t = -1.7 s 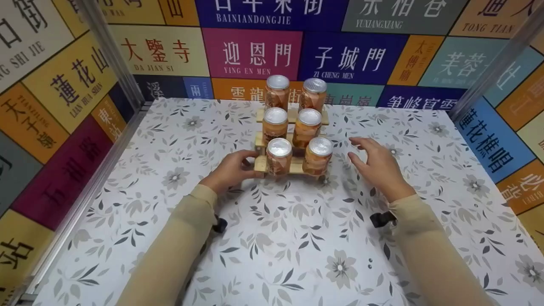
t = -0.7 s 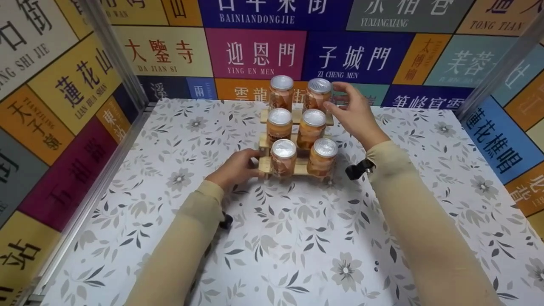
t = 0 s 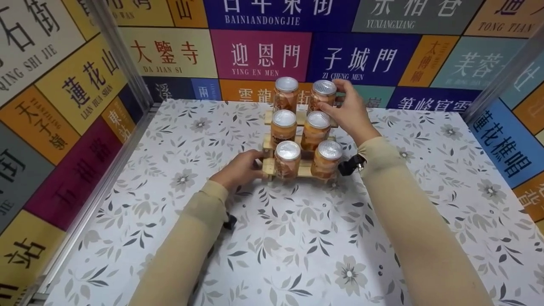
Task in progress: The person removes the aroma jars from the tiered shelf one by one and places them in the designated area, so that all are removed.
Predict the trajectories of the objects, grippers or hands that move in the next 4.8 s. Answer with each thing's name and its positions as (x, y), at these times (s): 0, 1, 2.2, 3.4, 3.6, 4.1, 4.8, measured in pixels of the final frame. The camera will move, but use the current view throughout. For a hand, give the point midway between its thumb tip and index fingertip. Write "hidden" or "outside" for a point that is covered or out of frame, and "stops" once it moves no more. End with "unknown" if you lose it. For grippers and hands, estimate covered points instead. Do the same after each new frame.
orange can with silver lid: (323, 95) (352, 101) (356, 140) stops
right hand: (330, 88) (359, 91) (366, 130) (349, 107) (336, 99) (306, 91) (293, 86)

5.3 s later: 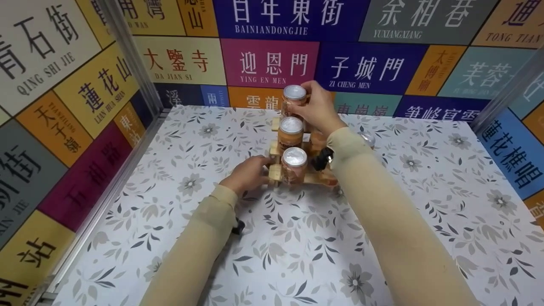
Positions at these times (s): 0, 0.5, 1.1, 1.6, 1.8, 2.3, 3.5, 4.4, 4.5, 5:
orange can with silver lid: (294, 101) (304, 96) (331, 90) (369, 104) (384, 111) (404, 129) (395, 153) (400, 151) stops
right hand: (300, 95) (310, 87) (338, 80) (377, 92) (392, 101) (412, 118) (405, 143) (362, 128) (357, 127) (337, 127)

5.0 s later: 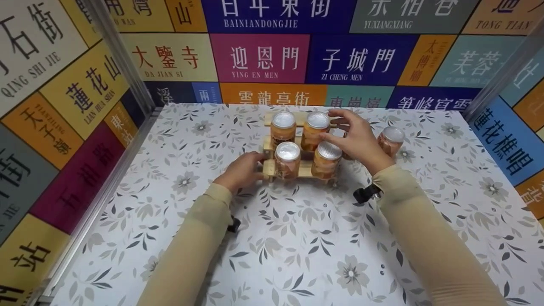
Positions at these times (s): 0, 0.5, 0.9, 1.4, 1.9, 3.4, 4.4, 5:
orange can with silver lid: (315, 130) (315, 130) (315, 130) (319, 124) (335, 118) (425, 126) (418, 146) (417, 146)
right hand: (329, 120) (322, 121) (321, 119) (327, 113) (345, 108) (436, 114) (430, 134) (426, 127)

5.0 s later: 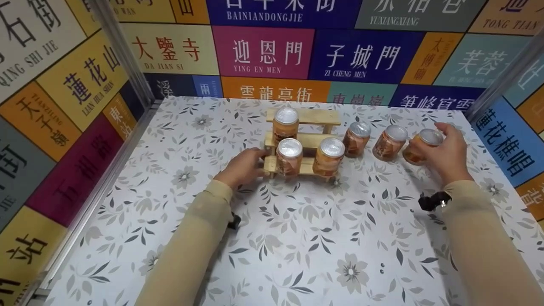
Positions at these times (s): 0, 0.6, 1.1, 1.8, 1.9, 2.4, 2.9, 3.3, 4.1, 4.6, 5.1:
orange can with silver lid: (286, 125) (286, 125) (286, 125) (286, 125) (286, 125) (285, 125) (286, 123) (293, 118) (335, 112) (362, 125) (366, 144)
right hand: (430, 127) (385, 113) (340, 116) (300, 116) (297, 115) (291, 117) (292, 116) (300, 110) (343, 103) (370, 114) (377, 135)

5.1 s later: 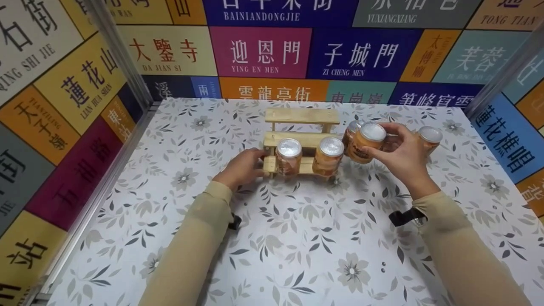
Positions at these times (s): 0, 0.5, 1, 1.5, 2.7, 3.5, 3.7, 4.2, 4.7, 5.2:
orange can with silver lid: (366, 143) (358, 156) stops
orange can with silver lid: (328, 156) (328, 156) (328, 156) (328, 156) (328, 155) (345, 150) (357, 147) (393, 141) (401, 150) (396, 160)
right hand: (376, 133) (369, 147) (368, 150) (357, 145) (336, 147) (355, 141) (366, 137) (403, 132) (411, 141) (406, 150)

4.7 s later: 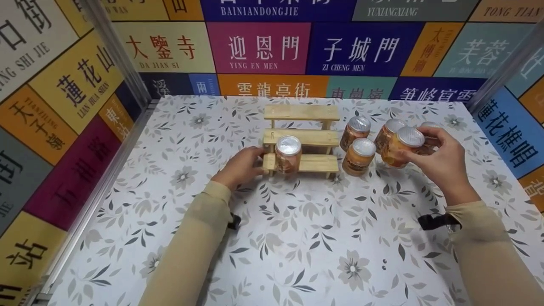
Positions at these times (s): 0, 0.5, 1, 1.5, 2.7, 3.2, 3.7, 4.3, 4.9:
orange can with silver lid: (402, 146) (397, 157) stops
orange can with silver lid: (288, 155) (288, 155) (288, 155) (288, 155) (288, 155) (288, 155) (287, 156) (303, 157) (343, 149)
right hand: (413, 137) (407, 146) (407, 146) (403, 140) (311, 149) (294, 147) (293, 148) (311, 148) (352, 138)

